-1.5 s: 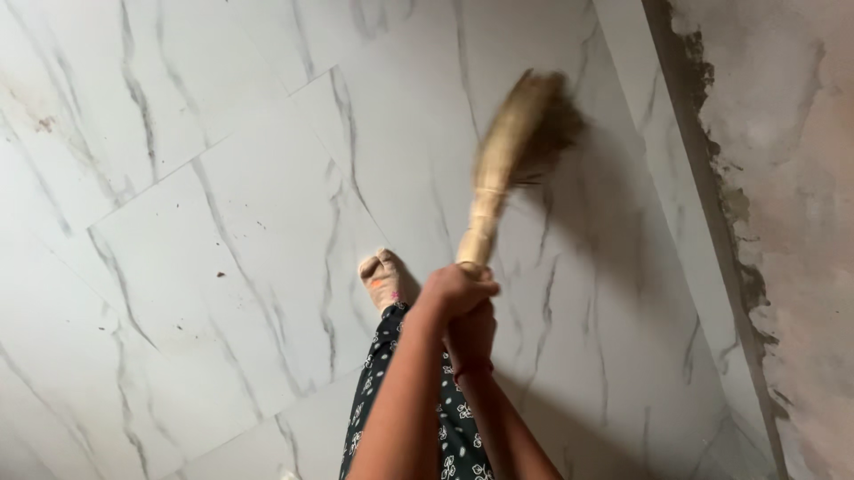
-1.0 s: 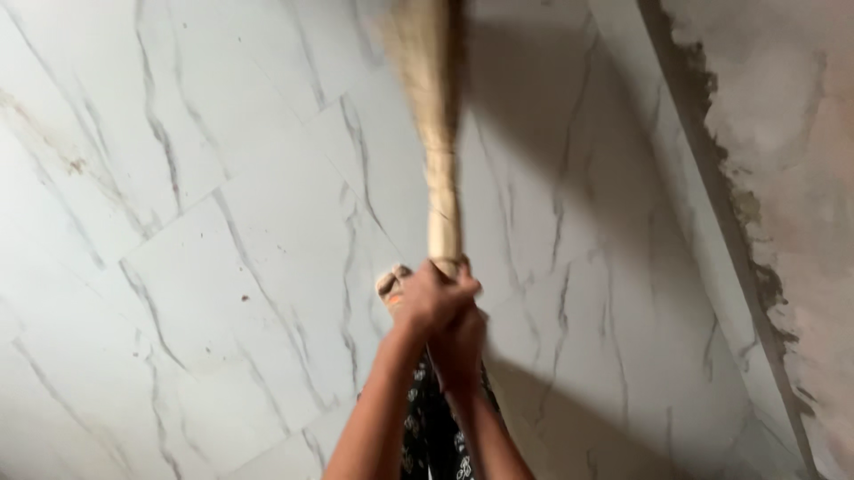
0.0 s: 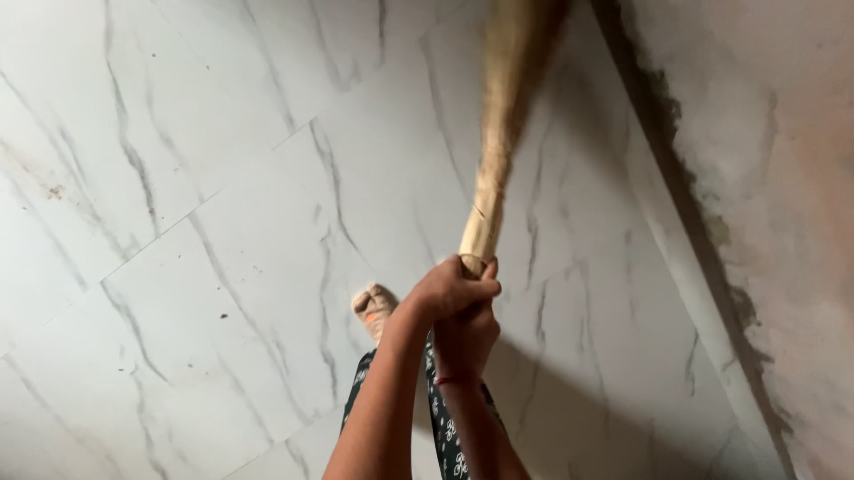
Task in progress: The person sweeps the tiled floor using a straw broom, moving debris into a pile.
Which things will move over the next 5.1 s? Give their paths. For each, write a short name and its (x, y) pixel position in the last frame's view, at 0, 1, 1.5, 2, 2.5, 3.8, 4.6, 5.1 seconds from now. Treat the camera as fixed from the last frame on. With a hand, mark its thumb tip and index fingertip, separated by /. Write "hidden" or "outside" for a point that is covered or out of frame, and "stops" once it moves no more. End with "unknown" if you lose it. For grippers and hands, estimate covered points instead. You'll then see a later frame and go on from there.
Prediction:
straw broom: (496, 149) (456, 92) (379, 137) (458, 108) (304, 135) (404, 83) (372, 46) (419, 45)
left hand: (496, 280)/(472, 274) (497, 214)/(473, 224) (459, 223)/(448, 248) (497, 211)/(474, 221) (402, 217)/(402, 236) (463, 202)/(440, 212) (481, 137)/(451, 157) (492, 120)/(481, 154)
right hand: (438, 284)/(479, 260) (446, 237)/(476, 201) (428, 254)/(445, 210) (450, 226)/(466, 216) (376, 252)/(383, 195) (410, 223)/(429, 189) (446, 180)/(451, 133) (460, 151)/(471, 138)

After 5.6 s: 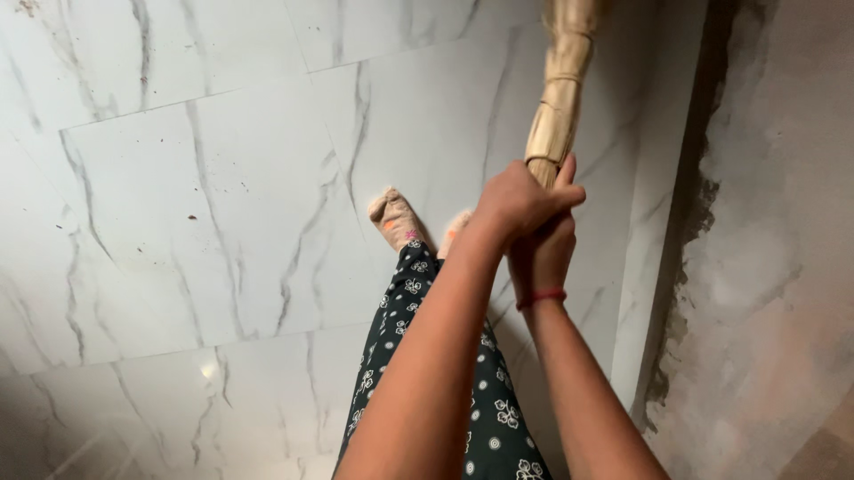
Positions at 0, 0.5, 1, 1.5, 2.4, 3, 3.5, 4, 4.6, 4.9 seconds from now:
straw broom: (571, 43) (411, 39) (517, 59) (296, 31) (371, 4) outside outside outside outside outside
left hand: (575, 195)/(532, 193) (494, 161)/(480, 182) (526, 191)/(500, 200) (394, 157)/(394, 170) (487, 149)/(456, 164) (608, 100)/(568, 131) (625, 100)/(567, 111) (485, 66)/(460, 106) (576, 83)/(532, 110) (496, 58)/(470, 104)
right hand: (511, 194)/(567, 153) (452, 194)/(472, 132) (470, 188)/(487, 184) (368, 212)/(379, 168) (444, 196)/(460, 119) (559, 123)/(559, 126) (540, 116)/(579, 64) (446, 105)/(455, 62) (517, 90)/(560, 48) (453, 97)/(470, 30)

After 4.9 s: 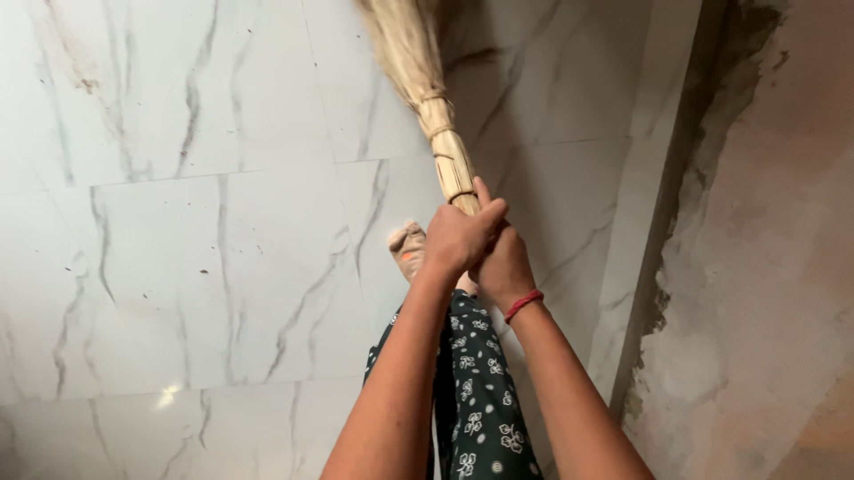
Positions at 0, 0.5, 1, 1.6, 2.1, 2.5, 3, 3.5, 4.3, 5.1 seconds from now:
straw broom: (431, 100) (558, 80) (476, 41) (536, 56) (562, 10) (526, 55) outside (523, 40) (552, 10) outside
left hand: (503, 207)/(477, 227) (569, 209)/(528, 214) (554, 177)/(527, 190) (572, 181)/(537, 194) (610, 173)/(564, 168) (552, 175)/(521, 188) (554, 136)/(514, 141) (560, 165)/(529, 177) (574, 141)/(536, 159) (579, 74)/(537, 88)
right hand: (468, 236)/(484, 183) (520, 210)/(554, 178) (509, 200)/(532, 147) (530, 196)/(529, 194) (551, 192)/(589, 135) (504, 198)/(515, 181) (511, 185)/(521, 143) (514, 179)/(516, 175) (519, 147)/(546, 123) (514, 90)/(548, 61)

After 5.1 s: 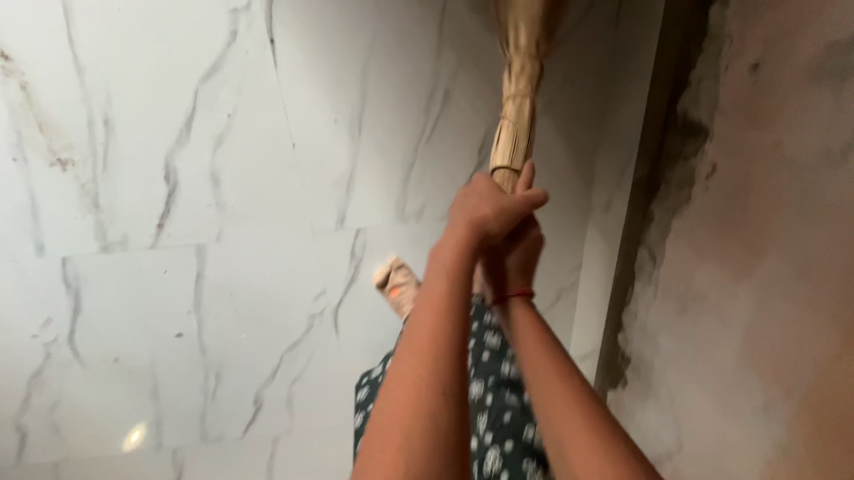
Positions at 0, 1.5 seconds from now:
straw broom: (523, 67) (467, 41)
right hand: (479, 205)/(510, 175) (490, 209)/(523, 152)

